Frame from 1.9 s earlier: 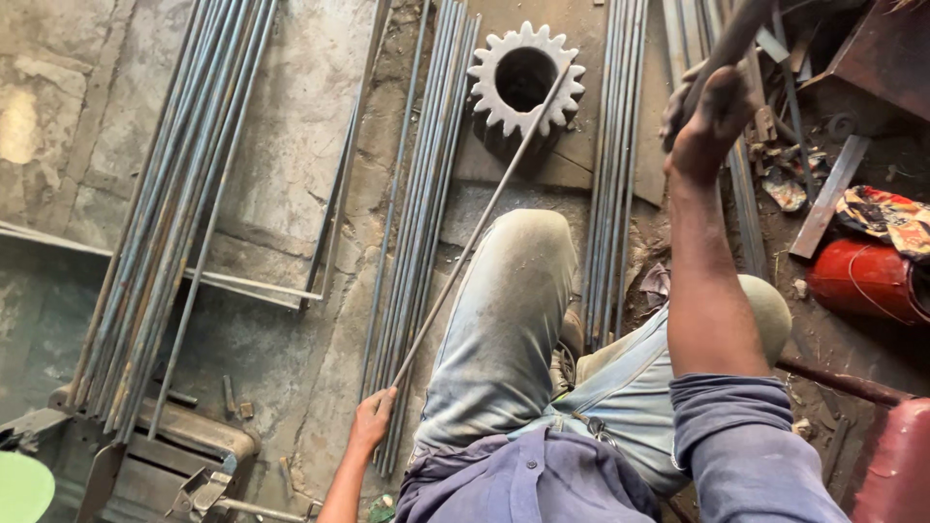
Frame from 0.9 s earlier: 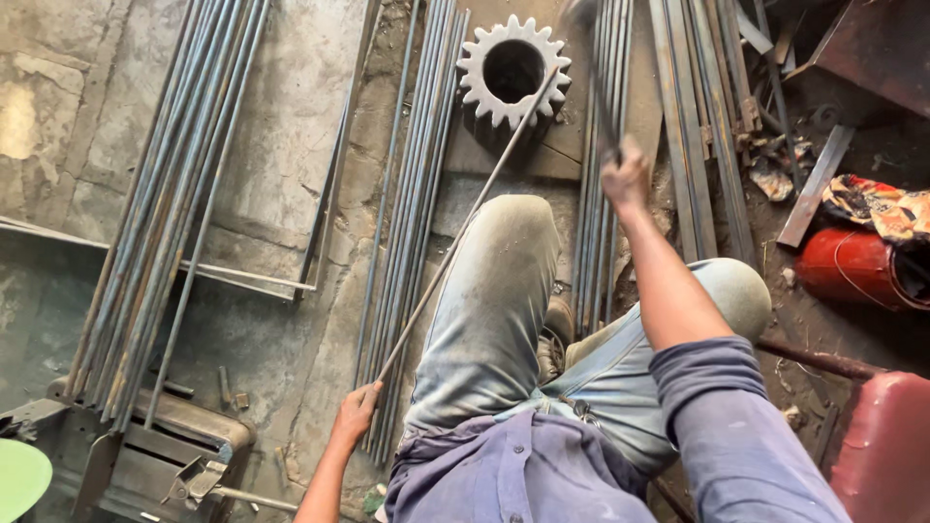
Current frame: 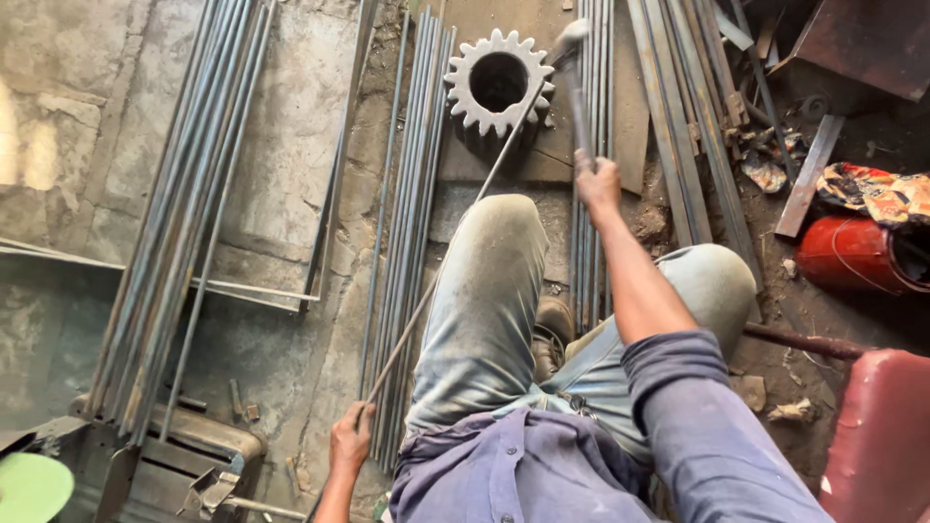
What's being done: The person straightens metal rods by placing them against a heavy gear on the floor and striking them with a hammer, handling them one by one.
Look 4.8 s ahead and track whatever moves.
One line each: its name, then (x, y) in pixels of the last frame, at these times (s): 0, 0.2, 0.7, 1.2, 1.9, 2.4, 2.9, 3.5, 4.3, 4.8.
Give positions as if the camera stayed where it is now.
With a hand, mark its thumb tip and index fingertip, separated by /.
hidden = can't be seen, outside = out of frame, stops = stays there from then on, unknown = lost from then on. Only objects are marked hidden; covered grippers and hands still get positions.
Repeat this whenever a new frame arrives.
hammer: (575, 90) (652, 38) (566, 109) (552, 143) (549, 128) (547, 133) (552, 153) (565, 72) (534, 150) (527, 136)
long thin metal rod: (455, 240) (458, 243) (454, 239) (481, 142) (592, 77) (598, 73) (502, 127) (456, 163) (440, 169) (526, 138)
left hand: (371, 406)/(370, 403) (377, 401)/(377, 402) (384, 394)/(381, 424) (438, 274)/(433, 265) (599, 118)/(624, 144) (598, 121)/(630, 127) (504, 154)/(508, 180) (401, 320)/(407, 331) (399, 331)/(401, 338) (513, 137)/(543, 132)
right hand: (587, 149)/(591, 171) (631, 122)/(613, 144) (573, 169)/(582, 173) (565, 205)/(583, 201) (614, 175)/(599, 170) (585, 180)/(590, 181) (559, 216)/(577, 210) (578, 147)/(572, 171) (545, 196)/(559, 211) (561, 213)/(560, 212)

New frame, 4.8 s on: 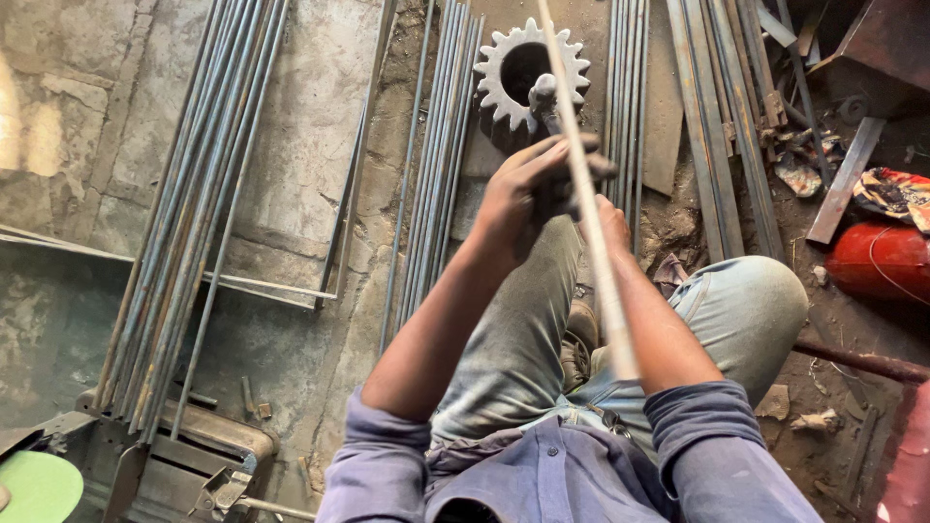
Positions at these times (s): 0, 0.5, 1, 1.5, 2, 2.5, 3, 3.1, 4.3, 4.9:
hammer: (554, 128) (544, 118) (574, 99) (546, 60) (557, 145) (540, 143) (547, 145) (553, 146) (540, 44) (559, 147)
long thin metal rod: (574, 145) (624, 126) (472, 177) (479, 169) (502, 132) (637, 61) (539, 116) (490, 134) (494, 123) (486, 130)
left hand: (560, 144)/(593, 139) (585, 84)/(616, 94) (453, 254)/(464, 263) (464, 248)/(469, 250) (509, 162)/(511, 180) (620, 78)/(666, 90) (518, 195)/(539, 189) (464, 250)/(476, 261) (480, 203)/(478, 208) (470, 256)/(463, 258)
right hand: (585, 212)/(584, 211) (570, 207)/(582, 203) (593, 170)/(587, 201) (560, 123)/(560, 150) (564, 206)/(574, 221) (568, 225)/(586, 200) (564, 216)/(571, 221) (565, 202)/(568, 225) (560, 115)/(565, 140) (570, 199)/(578, 216)

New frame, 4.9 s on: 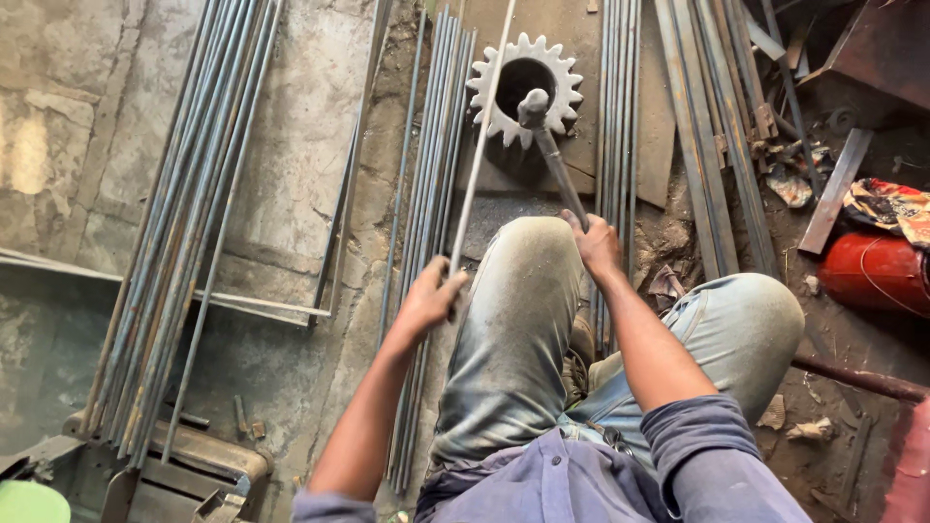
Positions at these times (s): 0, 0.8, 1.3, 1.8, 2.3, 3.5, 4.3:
hammer: (554, 160) (546, 153) (562, 154) (566, 61) (550, 37) (564, 170) (559, 163)
long thin metal rod: (481, 145) (635, 92) (496, 125) (483, 142) (467, 177) (263, 311) (402, 254)
left hand: (466, 272)/(459, 274) (633, 118)/(664, 136) (492, 191)/(495, 211) (453, 266)/(461, 276) (425, 335)/(435, 344) outside (319, 311)/(382, 249)
right hand: (565, 212)/(573, 228) (567, 223)/(574, 234) (578, 205)/(576, 238) (576, 145)/(572, 162) (568, 114)/(569, 139) (574, 212)/(585, 221) (573, 208)/(580, 224)

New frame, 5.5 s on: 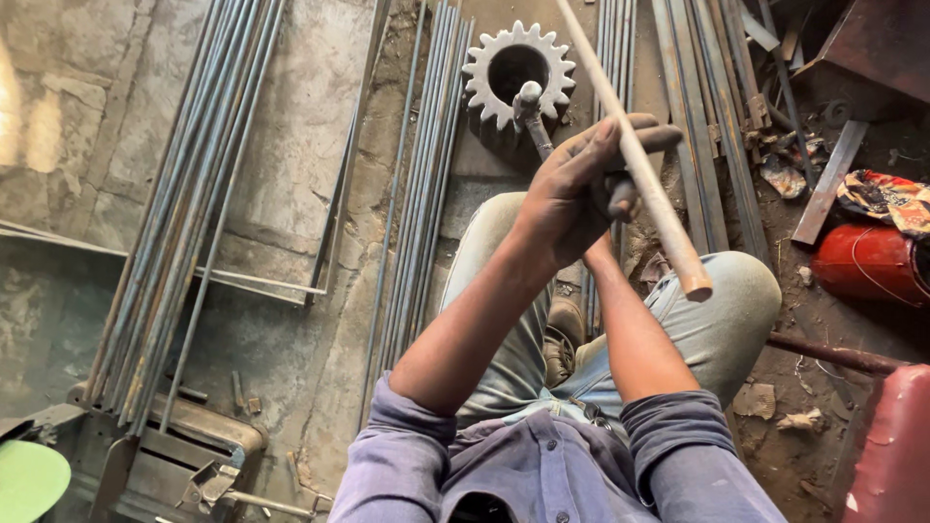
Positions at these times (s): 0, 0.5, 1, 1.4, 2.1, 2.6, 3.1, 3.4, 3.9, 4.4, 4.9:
hammer: (541, 139) (542, 139) (572, 108) (578, 52) (566, 149) (557, 135) (564, 150) (584, 88) (532, 92) (553, 160) (553, 147)
long thin metal rod: (622, 123) (595, 126) (468, 170) (468, 181) (482, 163) (609, 114) (499, 147) (461, 163) (466, 184) (470, 155) (589, 104)
left hand: (599, 122)/(646, 119) (572, 120)/(615, 126) (433, 283)/(439, 301) (418, 325)/(424, 340) (469, 234)/(479, 249) (584, 91)/(621, 107) (487, 163)/(511, 179) (435, 291)/(435, 301) (420, 360)/(417, 361) (448, 284)/(445, 274) (592, 196)/(637, 158)
right hand: (569, 208)/(576, 189) (567, 206)/(579, 198) (583, 175)/(575, 206) (573, 125)/(567, 141) (569, 202)/(579, 217) (569, 220)/(588, 200) (574, 203)/(573, 227) (592, 167)/(582, 193) (547, 155)/(559, 169) (558, 224)/(576, 223) (562, 225)/(573, 216)

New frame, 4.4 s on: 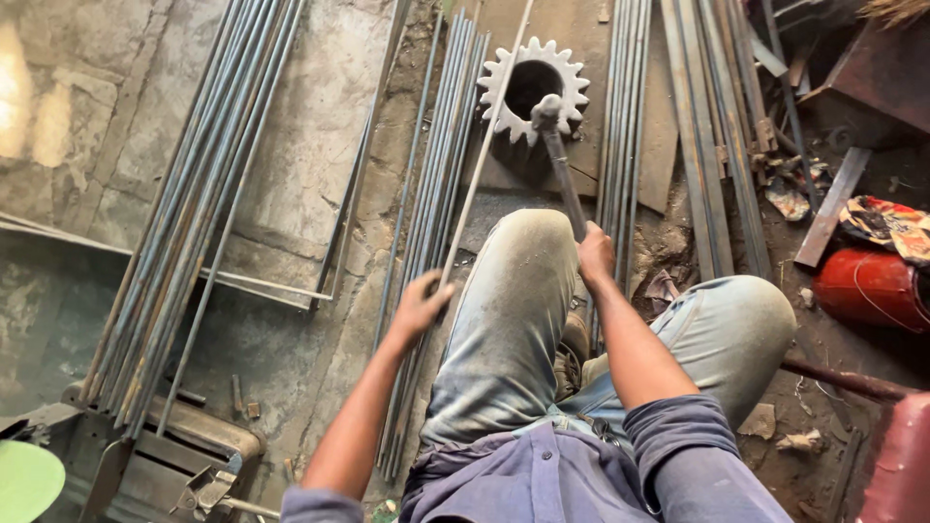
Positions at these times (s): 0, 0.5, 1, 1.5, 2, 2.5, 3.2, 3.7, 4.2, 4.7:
hammer: (562, 169) (563, 156) (559, 159) (571, 162) (570, 75) (574, 48) (561, 173) (568, 184) (564, 188) (562, 190)
long thin metal rod: (481, 160) (624, 122) (647, 99) (507, 153) (476, 173) (467, 202) (456, 195) hidden hidden hidden
left hand: (453, 288)/(450, 278) (624, 215)/(666, 178) (656, 161)/(686, 193) (489, 222)/(498, 243) (431, 285)/(434, 294) (393, 381)/(394, 380) (405, 389)/(400, 390) (394, 391)/(382, 388) (404, 380)/(389, 369) (368, 342)/(355, 335)
right hand: (565, 233)/(582, 233) (569, 234)/(580, 225) (570, 242)/(583, 232) (568, 231)/(578, 225) (582, 147)/(582, 168) (586, 130)/(584, 150) (573, 223)/(581, 239) (579, 231)/(590, 241) (575, 233)/(583, 251) (570, 235)/(578, 254)

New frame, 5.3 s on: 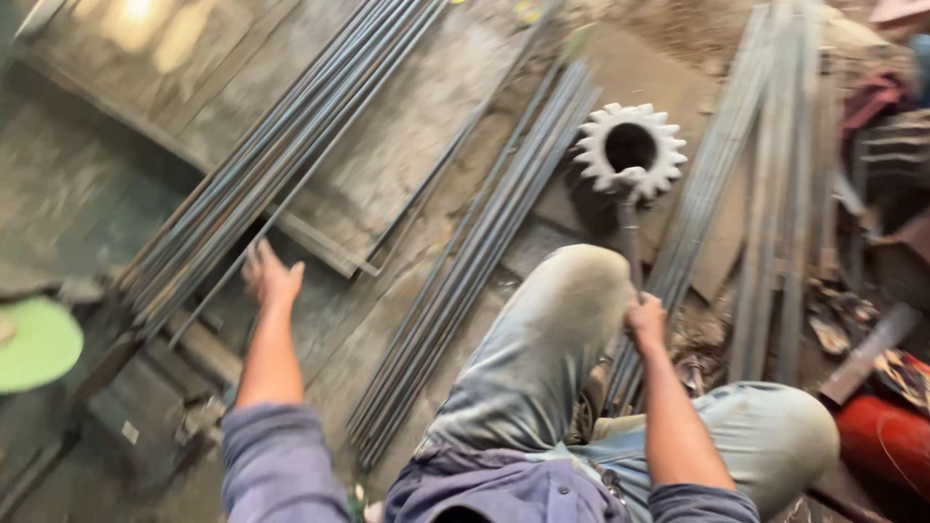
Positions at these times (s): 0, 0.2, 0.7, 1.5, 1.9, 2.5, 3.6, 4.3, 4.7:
hammer: (631, 235) (630, 227) (629, 222) (633, 224) (630, 227) (625, 222) (622, 219) (631, 220) (716, 153)
long thin metal rod: (302, 180) (302, 180) (302, 180) (368, 184) (408, 189) (539, 156) (796, 181) (577, 183) (600, 155)
left hand: (304, 264)/(259, 234) (291, 262)/(241, 231) (298, 279)/(254, 247) (308, 297)/(287, 281) (355, 309)/(343, 325) (471, 289)/(467, 285) (819, 226)/(843, 270) (499, 271)/(499, 290) (541, 225)/(532, 238)
right hand: (628, 283)/(634, 292) (628, 283)/(628, 296) (626, 279)/(626, 292) (637, 270)/(638, 296) (631, 270)/(634, 292) (625, 270)/(625, 294) (647, 267)/(638, 287) (635, 261)/(621, 289) (693, 233)/(670, 248)

